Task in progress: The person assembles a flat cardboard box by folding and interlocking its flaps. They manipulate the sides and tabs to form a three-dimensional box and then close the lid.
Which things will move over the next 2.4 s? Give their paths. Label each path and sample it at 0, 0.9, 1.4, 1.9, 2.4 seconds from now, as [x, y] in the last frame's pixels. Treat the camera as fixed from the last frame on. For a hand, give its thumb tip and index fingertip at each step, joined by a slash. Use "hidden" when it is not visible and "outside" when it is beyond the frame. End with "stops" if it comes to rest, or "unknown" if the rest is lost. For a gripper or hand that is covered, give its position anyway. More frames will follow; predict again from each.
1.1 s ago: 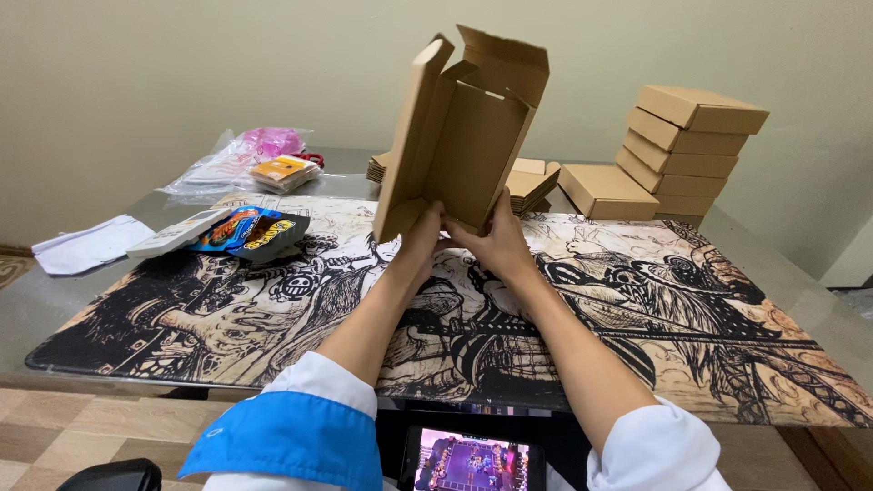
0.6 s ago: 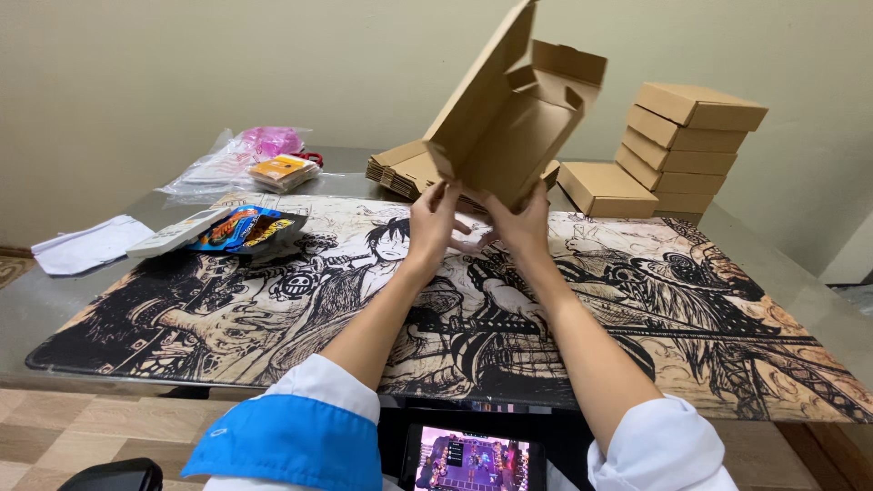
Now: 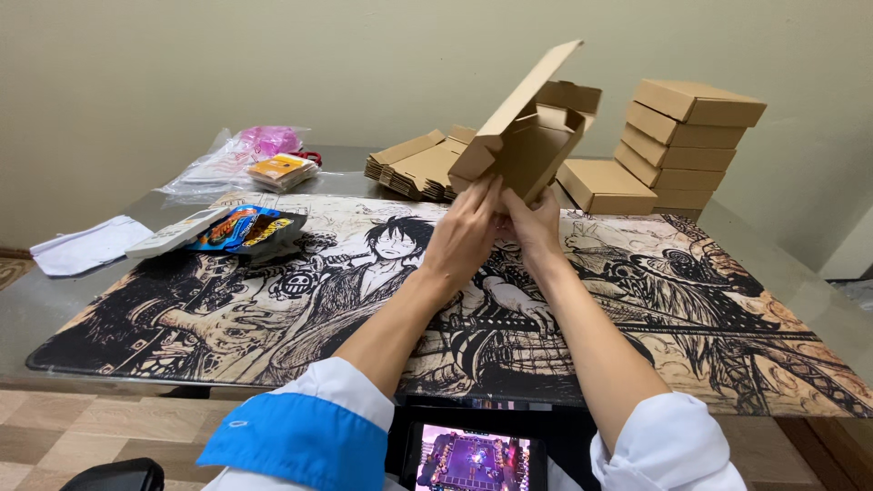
brown cardboard mailer box: [525, 136] [492, 131] [467, 125] [439, 142] [425, 150]
left hand: [489, 215]/[502, 180] [457, 212]/[483, 181] [455, 208]/[469, 170] [454, 204]/[460, 155] [463, 201]/[459, 147]
right hand: [502, 189]/[522, 183] [488, 183]/[506, 182] [461, 192]/[471, 189] [468, 194]/[473, 198] [469, 194]/[471, 189]

